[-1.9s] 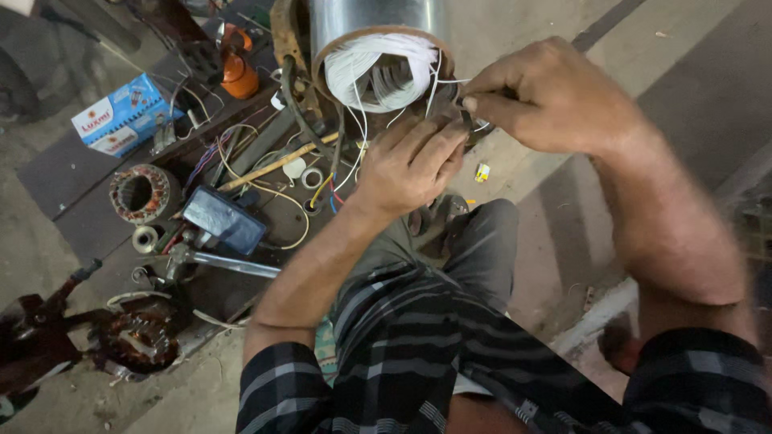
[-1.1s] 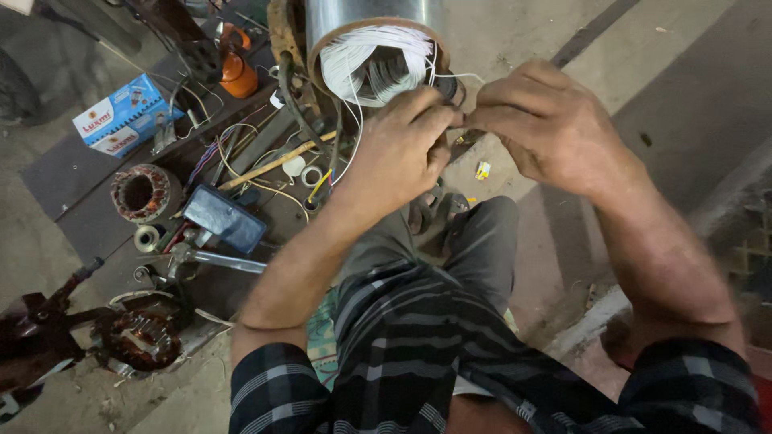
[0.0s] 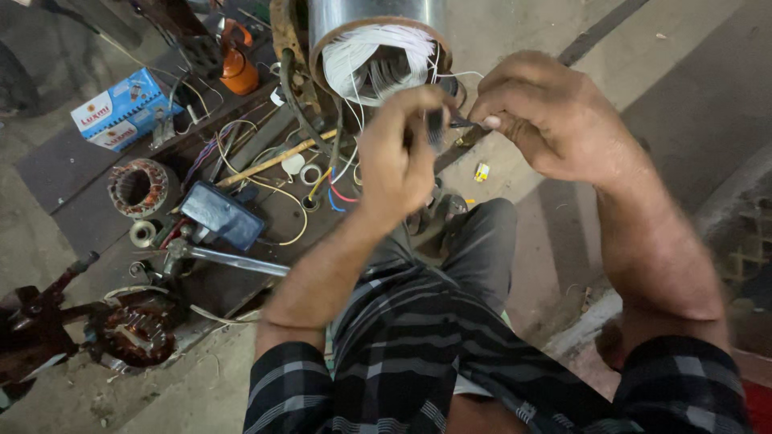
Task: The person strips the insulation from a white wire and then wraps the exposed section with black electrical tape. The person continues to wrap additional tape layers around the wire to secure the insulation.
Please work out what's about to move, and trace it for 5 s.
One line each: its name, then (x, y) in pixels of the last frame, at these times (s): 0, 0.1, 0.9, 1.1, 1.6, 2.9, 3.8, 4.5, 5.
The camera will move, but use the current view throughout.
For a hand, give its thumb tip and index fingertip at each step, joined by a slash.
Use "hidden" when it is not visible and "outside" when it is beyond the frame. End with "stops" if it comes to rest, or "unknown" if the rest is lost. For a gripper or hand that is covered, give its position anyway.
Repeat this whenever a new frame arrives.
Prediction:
strip of black tape: (437, 125) (444, 100) (463, 126) (477, 126) (458, 97) (469, 82) (462, 101) (480, 124) (472, 91)
left hand: (426, 110)/(434, 93) (436, 94)/(436, 80) (450, 132)/(451, 97) (460, 124)/(470, 111) (452, 92)/(454, 88) (459, 82)/(455, 83) (459, 94)/(450, 96) (462, 118)/(466, 107) (461, 95)/(453, 95)
right hand: (484, 122)/(484, 112) (477, 126)/(477, 115) (484, 126)/(473, 120) (489, 121)/(479, 116) (477, 135)/(480, 116) (469, 135)/(466, 118) (477, 129)/(474, 115) (487, 117)/(480, 109) (475, 126)/(484, 112)

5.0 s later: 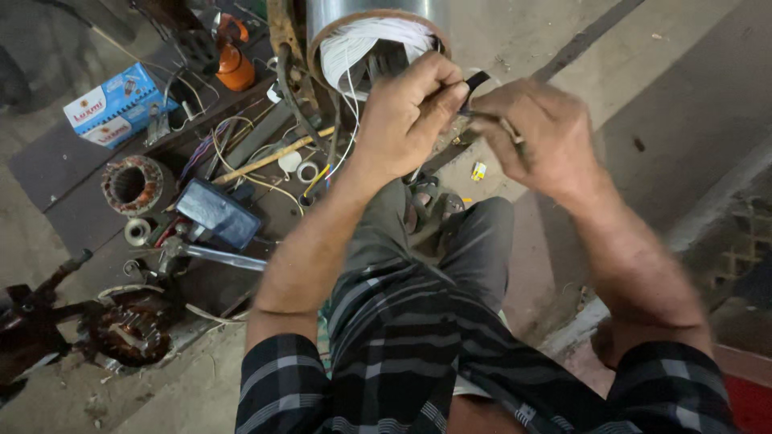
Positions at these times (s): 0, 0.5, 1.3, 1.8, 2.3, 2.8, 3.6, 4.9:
white wire: (483, 73) (485, 73) (485, 71) (478, 66) (488, 63) (495, 60) (494, 64) (508, 69)
strip of black tape: (474, 87) (469, 115) (462, 88) (468, 114) (462, 104) (473, 110) hidden (476, 107)
left hand: (463, 91)/(455, 91) (456, 124)/(464, 72) (459, 79)/(450, 71) (457, 103)/(468, 74) (451, 93)/(444, 83) (450, 110)/(456, 64) (468, 82)/(460, 68) (449, 118)/(455, 98)
right hand: (477, 122)/(486, 108) (484, 122)/(481, 107) (466, 129)/(469, 102) (482, 114)/(475, 106) (483, 115)/(483, 107) (477, 115)/(480, 96) (479, 122)/(487, 102) (470, 118)/(474, 117)

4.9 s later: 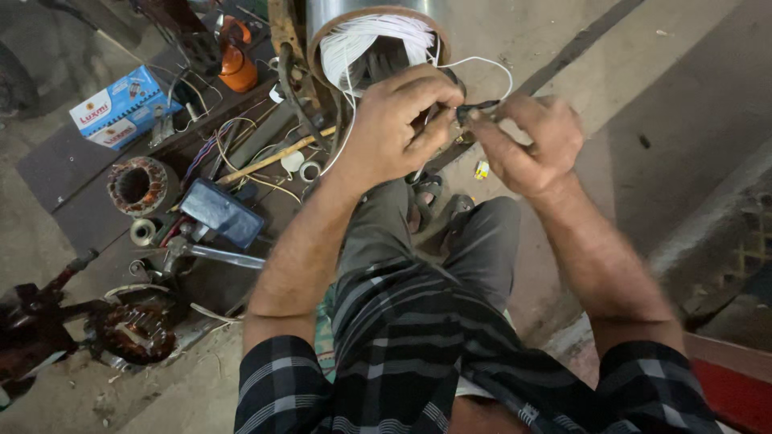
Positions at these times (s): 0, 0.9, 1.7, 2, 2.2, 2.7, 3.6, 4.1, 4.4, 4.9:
white wire: (504, 70) (506, 70) (453, 68) (506, 77) (499, 75) (500, 77) (492, 66) (496, 69) (499, 75) (451, 69)
right hand: (468, 119)/(471, 118) (466, 118)/(466, 127) (480, 81)/(480, 76) (489, 80)/(483, 71) (507, 117)/(515, 86) (474, 123)/(471, 121) (479, 104)/(491, 95) (464, 119)/(462, 117) (477, 132)/(478, 135) (471, 96)/(471, 83)

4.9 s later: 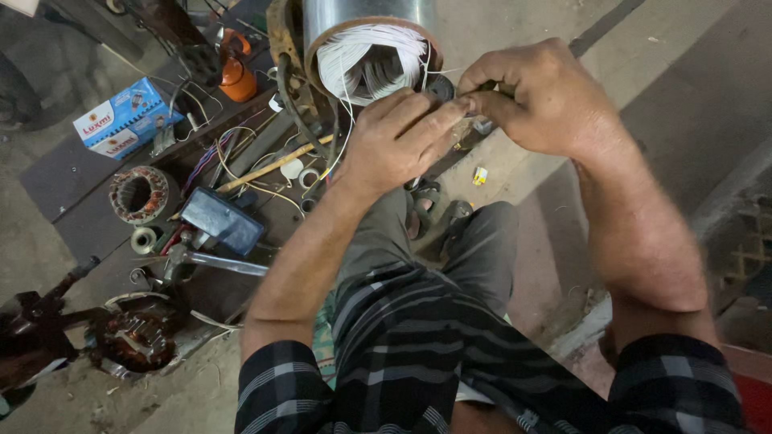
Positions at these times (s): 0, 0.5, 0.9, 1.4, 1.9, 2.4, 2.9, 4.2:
white wire: (449, 72) (488, 97) (470, 73) (470, 75) (476, 78) (477, 71) (520, 59) (520, 59)
strip of black tape: (470, 108) (457, 120) (457, 122) (455, 125) (467, 124) (469, 118) (473, 99) (473, 99)
roll of black electrical tape: (309, 178) (309, 178) (309, 178) (309, 178) (309, 178) (309, 178) (309, 178) (382, 207)
left hand: (456, 130)/(463, 104) (452, 132)/(456, 112) (451, 138)/(452, 112) (464, 130)/(447, 119) (469, 132)/(456, 122) (455, 132)/(448, 76) (377, 235)/(366, 243) (387, 231)/(380, 220)
right hand: (469, 99)/(469, 86) (495, 116)/(472, 98) (478, 118)/(484, 104) (481, 124)/(482, 117) (480, 129)/(483, 110) (468, 134)/(471, 107) (513, 120)/(530, 80) (408, 228)/(406, 204)

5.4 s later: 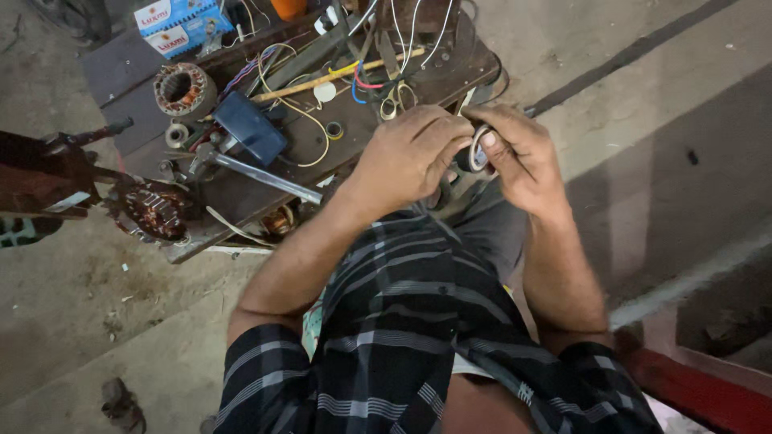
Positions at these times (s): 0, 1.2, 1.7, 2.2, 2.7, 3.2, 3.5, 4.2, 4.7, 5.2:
roll of black electrical tape: (478, 148) (523, 20) (521, 40) (545, 6) outside (525, 15) (526, 36) (526, 11) (542, 54) outside
left hand: (466, 143)/(465, 127) (514, 3)/outside outside (497, 26)/outside (507, 19)/outside (508, 17)/outside (507, 29)/outside (502, 30)/(505, 6) (498, 33)/(512, 0) (500, 47)/(492, 6)
right hand: (481, 133)/(472, 112) (533, 14)/outside (531, 16)/outside (551, 30)/(549, 4) outside outside (530, 20)/outside (536, 30)/(541, 2) (508, 66)/(531, 58) (532, 19)/outside

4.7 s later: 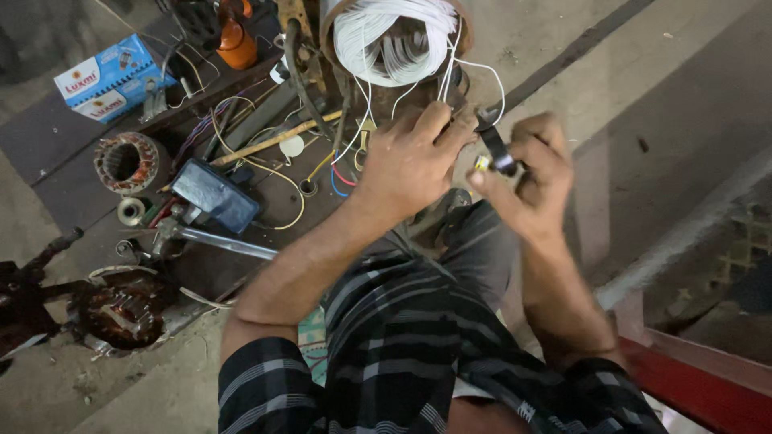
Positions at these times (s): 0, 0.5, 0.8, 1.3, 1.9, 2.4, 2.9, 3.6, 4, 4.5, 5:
white wire: (498, 80) (494, 71) (488, 65) (472, 60) (491, 68) (495, 76) (504, 72) (482, 70) (488, 72) (496, 73) (498, 76)
roll of black electrical tape: (507, 162) (483, 105) (476, 95) (479, 105) (491, 137) (466, 153) (506, 133) (471, 92) (472, 94) (481, 142) (462, 152)
left hand: (460, 146)/(470, 118) (464, 159)/(450, 121) (463, 148)/(450, 103) (451, 114)/(460, 105) (477, 139)/(482, 97) (460, 143)/(481, 148) (474, 127)/(471, 119) (473, 142)/(468, 100) (478, 134)/(472, 110) (468, 144)/(465, 109) (457, 144)/(478, 150)
right hand: (475, 176)/(497, 166) (492, 130)/(503, 104) (497, 105)/(507, 83) (475, 90)/(492, 76) (498, 121)/(491, 108) (489, 126)/(489, 120) (501, 129)/(520, 107) (480, 115)/(495, 104) (472, 137)/(499, 106) (493, 133)/(490, 116) (493, 131)/(491, 123)

